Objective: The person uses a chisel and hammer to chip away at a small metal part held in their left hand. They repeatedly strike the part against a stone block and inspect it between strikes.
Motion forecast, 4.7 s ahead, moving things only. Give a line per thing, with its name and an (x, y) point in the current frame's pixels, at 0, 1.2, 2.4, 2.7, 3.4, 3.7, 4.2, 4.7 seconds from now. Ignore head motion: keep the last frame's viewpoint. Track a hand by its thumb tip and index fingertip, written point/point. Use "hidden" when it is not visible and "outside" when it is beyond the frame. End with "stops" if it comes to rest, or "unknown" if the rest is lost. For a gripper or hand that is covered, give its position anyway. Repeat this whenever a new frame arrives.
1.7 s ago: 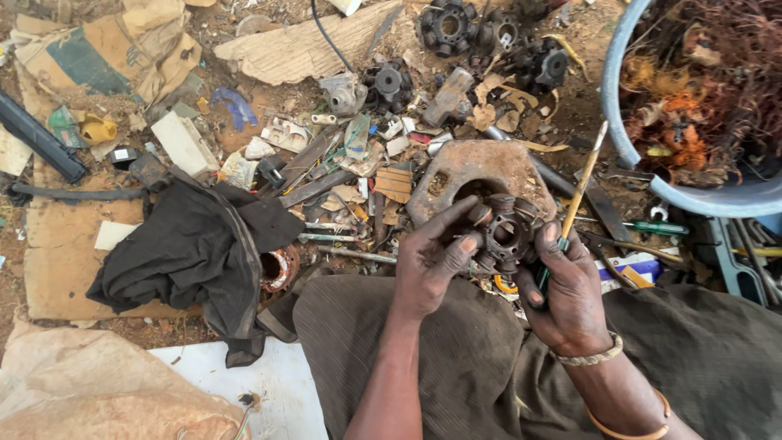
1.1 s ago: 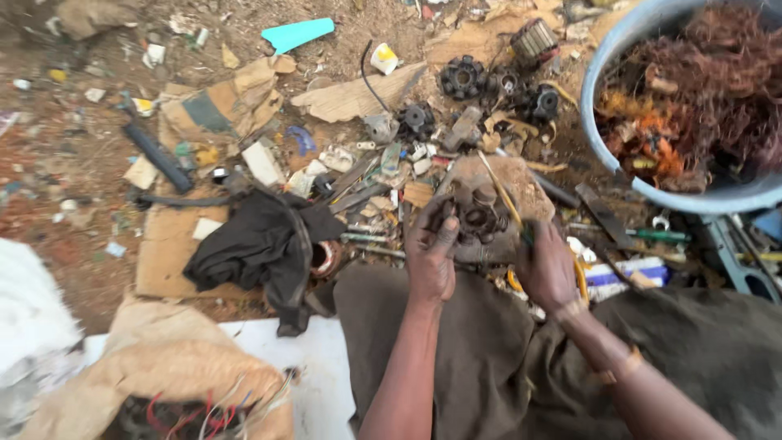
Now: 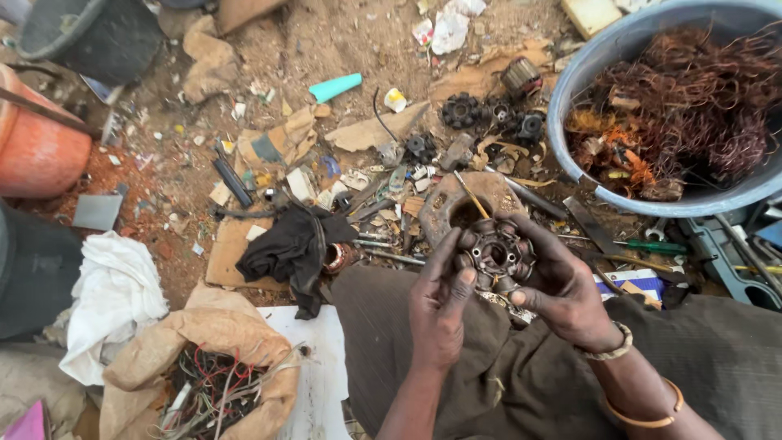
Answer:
small dark metal motor stator: (495, 255) (307, 129) hidden hidden hidden hidden hidden hidden
left hand: (465, 268)/(450, 229) (236, 204)/(235, 117) unknown
right hand: (477, 273)/(488, 174) (247, 234)/(381, 15) unknown

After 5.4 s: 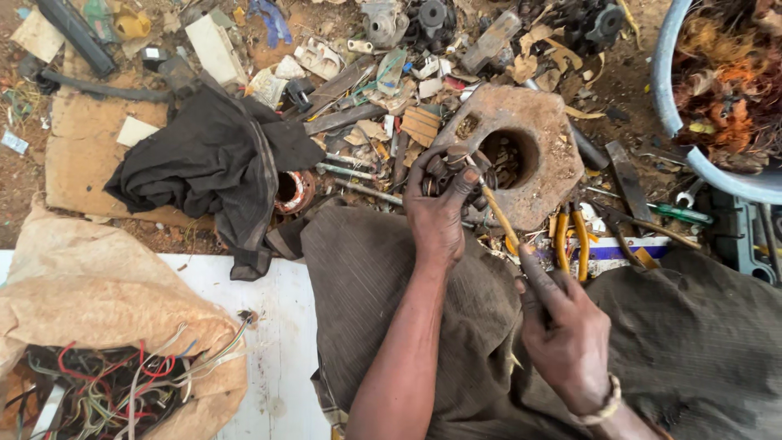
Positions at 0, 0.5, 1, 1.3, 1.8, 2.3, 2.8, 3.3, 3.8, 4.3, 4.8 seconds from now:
small dark metal motor stator: (455, 178) (455, 173) (451, 174) (448, 173) (444, 165) (434, 157) (429, 154) (435, 153) (473, 182) (473, 181) (487, 177)
green-handled screwdriver with yellow shaft: (511, 232) (512, 231) (514, 232) (503, 226) (485, 228) (471, 219) (487, 200) (489, 195) (626, 183) (558, 204) (630, 169)
left hand: (484, 155)/(451, 128) (479, 150)/(447, 127) (483, 154)/(449, 131) (479, 152)/(445, 130) (466, 141)/(428, 113) (450, 125)/(423, 107) (432, 116)/(414, 104) (439, 123)/(424, 112) (500, 175)/(487, 152) (491, 174)/(478, 147) (534, 194)/(513, 128)
right hand: (523, 290)/(526, 248) (533, 277)/(531, 241) (529, 273)/(526, 239) (517, 276)/(521, 240) (489, 275)/(493, 241) (477, 271)/(484, 239) (505, 252)/(508, 216) (499, 241)/(496, 209) (650, 213)/(621, 182) (587, 266)/(571, 214) (679, 195)/(671, 163)

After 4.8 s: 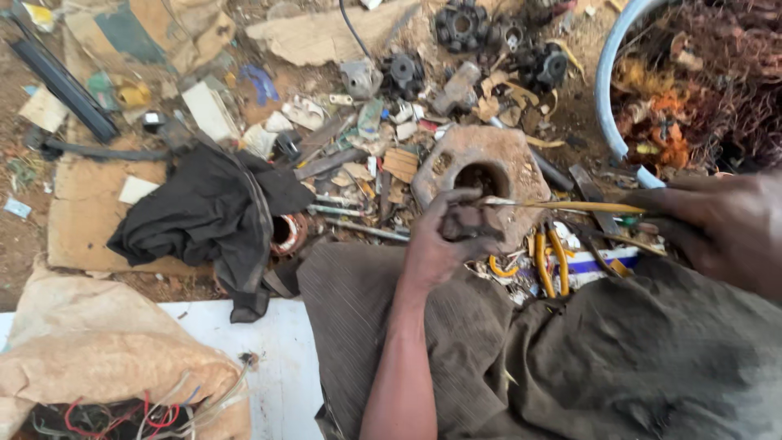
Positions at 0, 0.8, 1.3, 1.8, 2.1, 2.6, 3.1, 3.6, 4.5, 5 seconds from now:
small dark metal motor stator: (470, 224) (499, 264) (447, 268) (455, 279) (471, 285) (455, 302) (456, 302) (382, 247) (362, 229) (344, 247)
green-handled screwdriver with yellow shaft: (599, 208) (507, 221) (482, 227) (489, 228) (483, 231) (481, 248) (447, 254) (477, 233) (475, 304) (475, 304)
black cloth: (208, 220) (136, 213) (114, 256) stops
left hand: (514, 238)/(490, 178) (185, 183)/(143, 174) (312, 255)/(312, 240) (423, 268)/(427, 253) (466, 302)/(476, 269) (456, 348)/(422, 308) (420, 323)/(401, 299) (395, 260)/(378, 211) (375, 244)/(364, 234) (370, 254)/(360, 247)
right hand: (647, 226)/(635, 198) (543, 241)/(483, 224) (454, 288)/(458, 223) (473, 300)/(458, 230) (519, 275)/(459, 239) (463, 272)/(457, 263) (493, 255)/(431, 275) (466, 255)/(478, 216) (659, 261)/(673, 239) (707, 354)/outside

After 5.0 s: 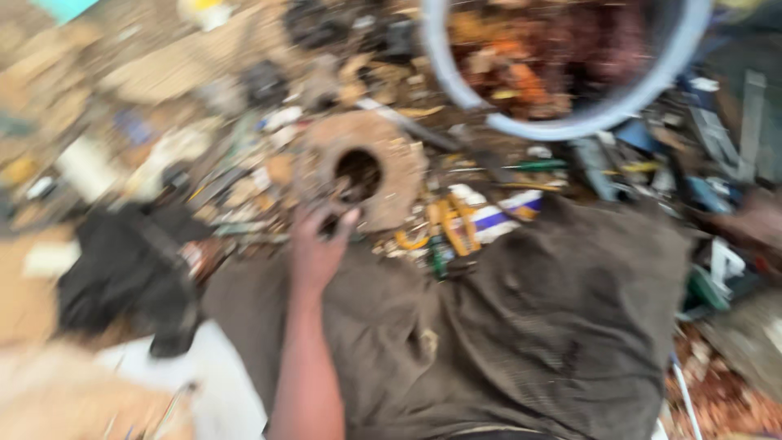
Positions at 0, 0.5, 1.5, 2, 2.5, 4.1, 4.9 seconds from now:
small dark metal motor stator: (332, 210) (356, 203) (373, 209) (369, 205) (361, 210) (389, 187) (389, 187)
black cloth: (132, 271) (132, 271) (132, 271) (132, 271) (132, 271) (287, 253) (267, 242)
blue-handled metal snips: (676, 166) (652, 174) (455, 185) (462, 183) (444, 183) hidden hidden
left hand: (355, 211)/(346, 208) (370, 191)/(354, 186) (358, 175)/(372, 173) (356, 171)/(367, 166) (341, 163)/(349, 154) (339, 265)/(307, 263) (154, 238)/(165, 235)
right hand: (651, 228)/(711, 194) (639, 257)/(665, 165) (524, 221)/(507, 138) (540, 226)/(510, 141) (537, 210)/(502, 147) (324, 249)/(322, 248) (306, 367)/(285, 320)

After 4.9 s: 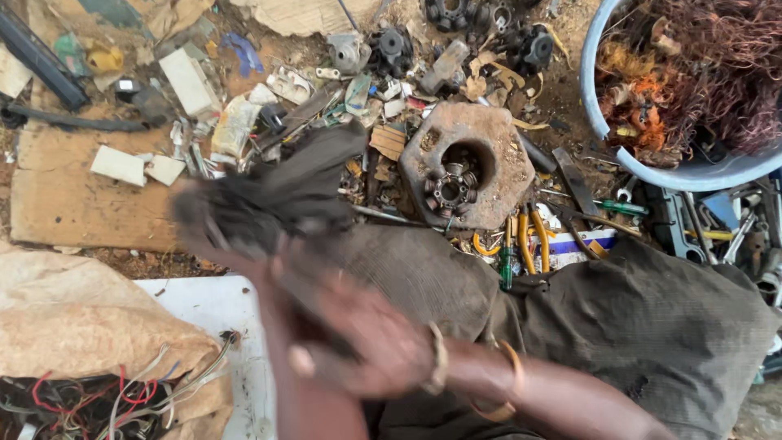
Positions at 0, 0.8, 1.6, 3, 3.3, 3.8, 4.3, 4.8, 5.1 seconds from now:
small dark metal motor stator: (451, 191) (468, 204) (497, 208) (486, 213) (487, 208) (449, 187) (372, 148) (378, 172) (400, 185)
black cloth: (281, 214) (229, 174) stops
left hand: (165, 178)/(176, 177) (430, 175)/(433, 152) (460, 200)/(477, 183) (443, 200)/(459, 203) (447, 209)/(461, 205) (434, 184)/(435, 176) (335, 136)/(360, 134) (350, 134)/(370, 139) (371, 141)/(394, 148)
right hand: (312, 368)/(294, 307) (460, 235)/(471, 187) (565, 196)/(481, 193) (457, 262)/(518, 184) (459, 256)/(519, 181) (424, 236)/(477, 165) (565, 234)/(570, 222) (476, 260)/(497, 238) (525, 274)/(535, 263)

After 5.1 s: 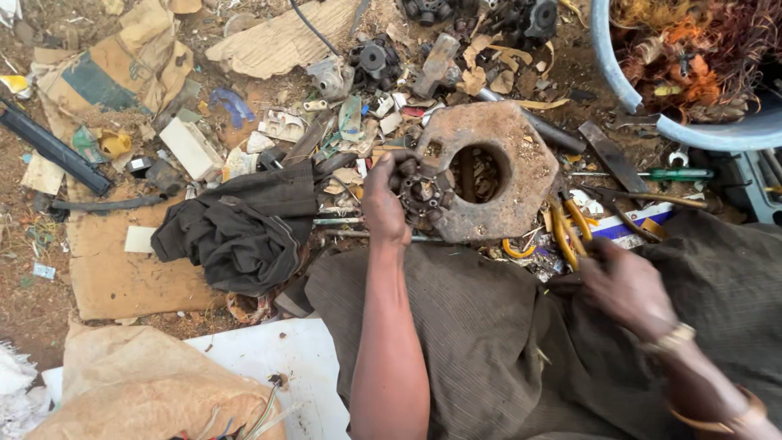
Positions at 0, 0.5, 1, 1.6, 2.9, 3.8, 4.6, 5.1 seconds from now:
small dark metal motor stator: (422, 192) (427, 186) (461, 200) (496, 220) (504, 190) (513, 174) (528, 201) (534, 198)
green-handled screwdriver with yellow shaft: (562, 241) (542, 230) (578, 176) (549, 172) (552, 161) (550, 164) (539, 161) (551, 150)
left hand: (385, 150)/(410, 151) (403, 152)/(417, 166) (441, 164)/(456, 178) (460, 198)/(485, 189) (471, 216)/(476, 179) (508, 196)/(500, 155) (563, 275)/(547, 151) (584, 250)/(554, 139)
right hand: (579, 255)/(589, 239) (563, 274)/(566, 245) (534, 238)/(543, 222) (532, 216)/(524, 195) (543, 195)/(528, 188) (536, 191)/(515, 185) (534, 215)/(490, 210) (526, 224)/(494, 209)

